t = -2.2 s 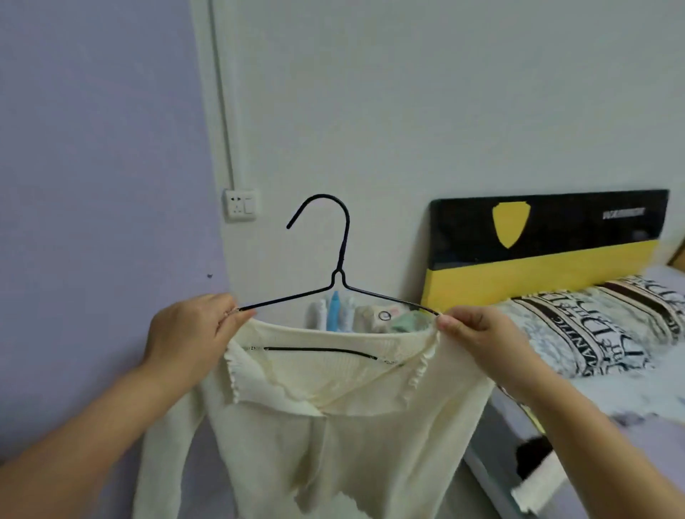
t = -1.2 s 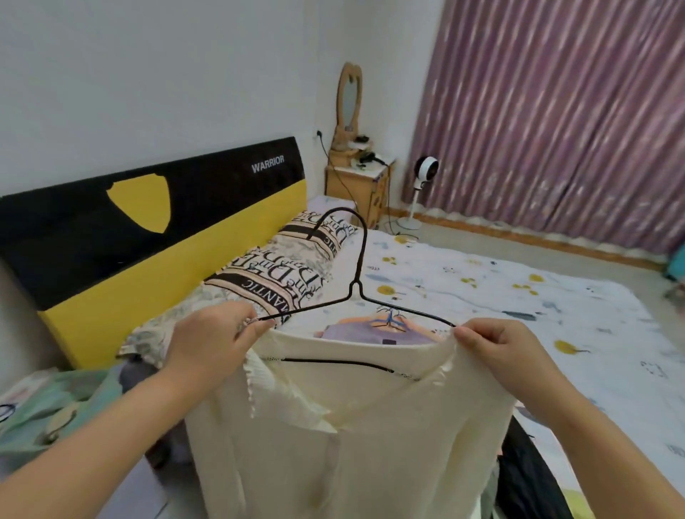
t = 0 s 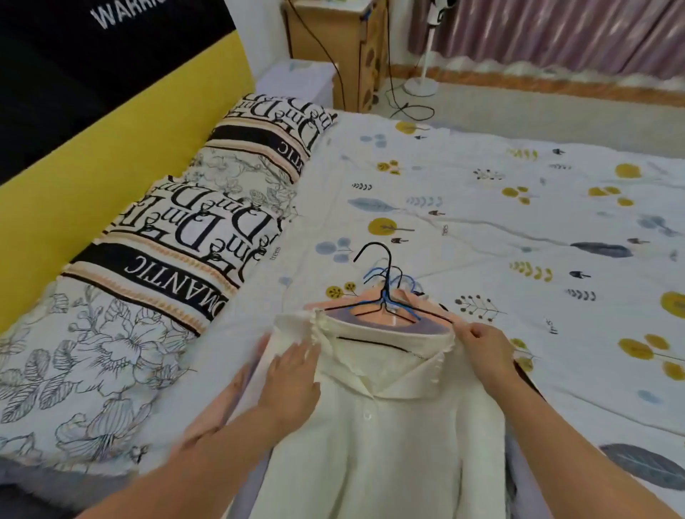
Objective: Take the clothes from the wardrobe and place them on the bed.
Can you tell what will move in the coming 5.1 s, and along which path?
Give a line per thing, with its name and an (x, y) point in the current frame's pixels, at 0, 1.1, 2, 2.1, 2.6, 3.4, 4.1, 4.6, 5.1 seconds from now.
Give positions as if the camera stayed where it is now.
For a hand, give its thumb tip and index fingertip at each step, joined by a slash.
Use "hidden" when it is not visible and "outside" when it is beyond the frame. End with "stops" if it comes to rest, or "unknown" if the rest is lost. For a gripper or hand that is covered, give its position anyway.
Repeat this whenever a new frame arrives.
cream collared knit top on black hanger: (375, 433) (342, 466) stops
left hand: (316, 375)/(315, 334) (323, 405)/(320, 395) outside outside unknown
right hand: (458, 323)/(471, 348) (392, 403)/(391, 389) outside outside unknown

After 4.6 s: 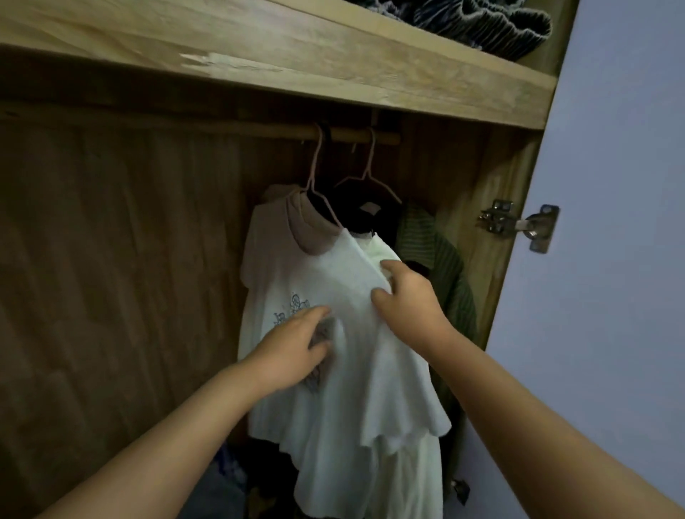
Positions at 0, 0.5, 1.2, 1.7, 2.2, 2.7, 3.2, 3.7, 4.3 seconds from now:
grey cartoon-print T-shirt on pink hanger: (332, 353) (304, 311) (427, 474) outside outside hidden hidden hidden hidden
left hand: (330, 337)/(331, 298) (297, 255)/(302, 214) (343, 283)/(336, 247) (596, 452)/(583, 493) outside unknown
right hand: (375, 286)/(370, 267) (314, 251)/(294, 221) (619, 464)/(535, 406) outside unknown

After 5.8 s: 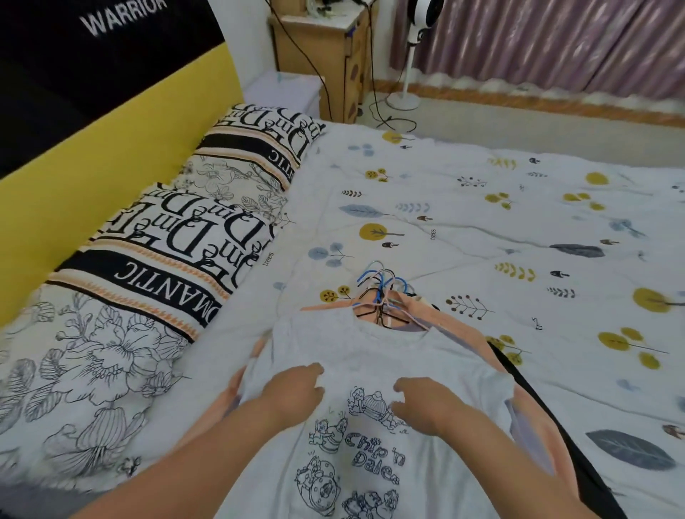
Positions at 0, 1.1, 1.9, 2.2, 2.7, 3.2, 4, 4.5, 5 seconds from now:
right hand: (393, 398)/(395, 385) outside unknown

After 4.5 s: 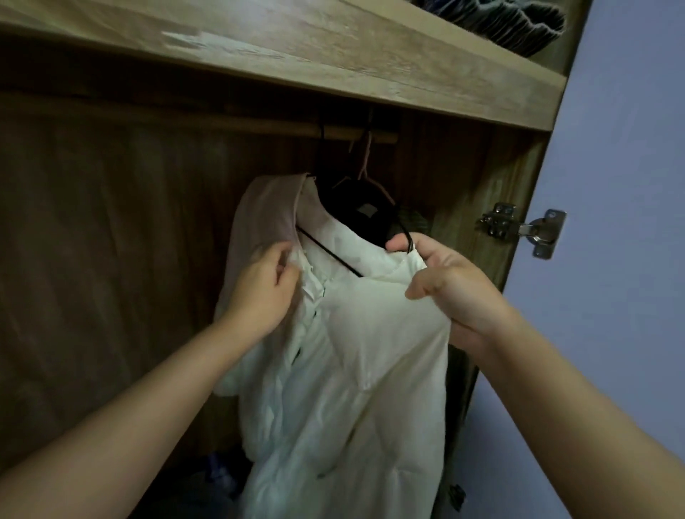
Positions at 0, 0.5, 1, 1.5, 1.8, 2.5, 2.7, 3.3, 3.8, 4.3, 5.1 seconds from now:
cream padded jacket on black hanger: (337, 369) outside outside hidden hidden hidden hidden hidden hidden hidden hidden
left hand: (293, 257)/(291, 234) (405, 345)/(392, 347) outside unknown
right hand: (403, 302)/(384, 256) outside unknown

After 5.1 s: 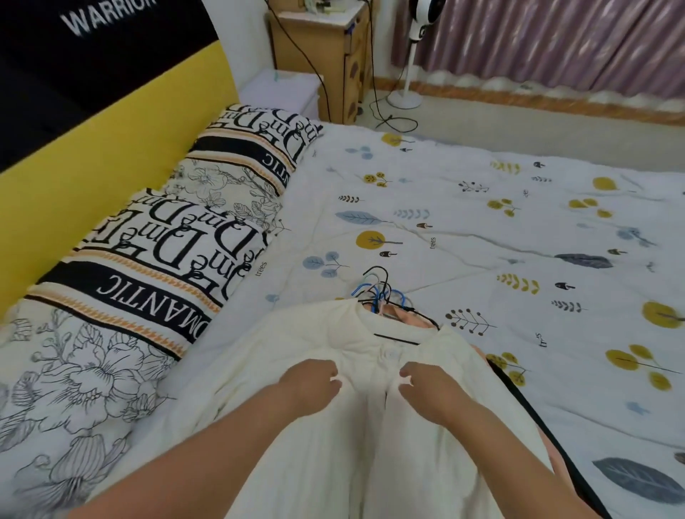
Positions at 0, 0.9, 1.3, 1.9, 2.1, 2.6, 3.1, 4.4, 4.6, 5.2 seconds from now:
left hand: (339, 377)/(333, 367) outside unknown
right hand: (400, 378)/(399, 365) outside outside unknown

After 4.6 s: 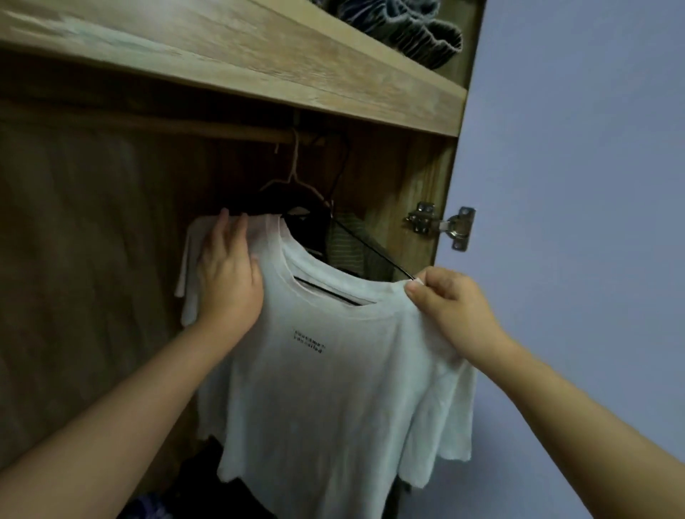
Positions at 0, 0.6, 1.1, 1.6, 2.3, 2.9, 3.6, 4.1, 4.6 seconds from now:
white small-text T-shirt on black hanger: (321, 375) outside outside hidden hidden hidden hidden hidden hidden
left hand: (250, 255)/(243, 216) (466, 390)/(452, 414) outside/(677, 497) unknown
right hand: (404, 279)/(415, 304) outside outside unknown

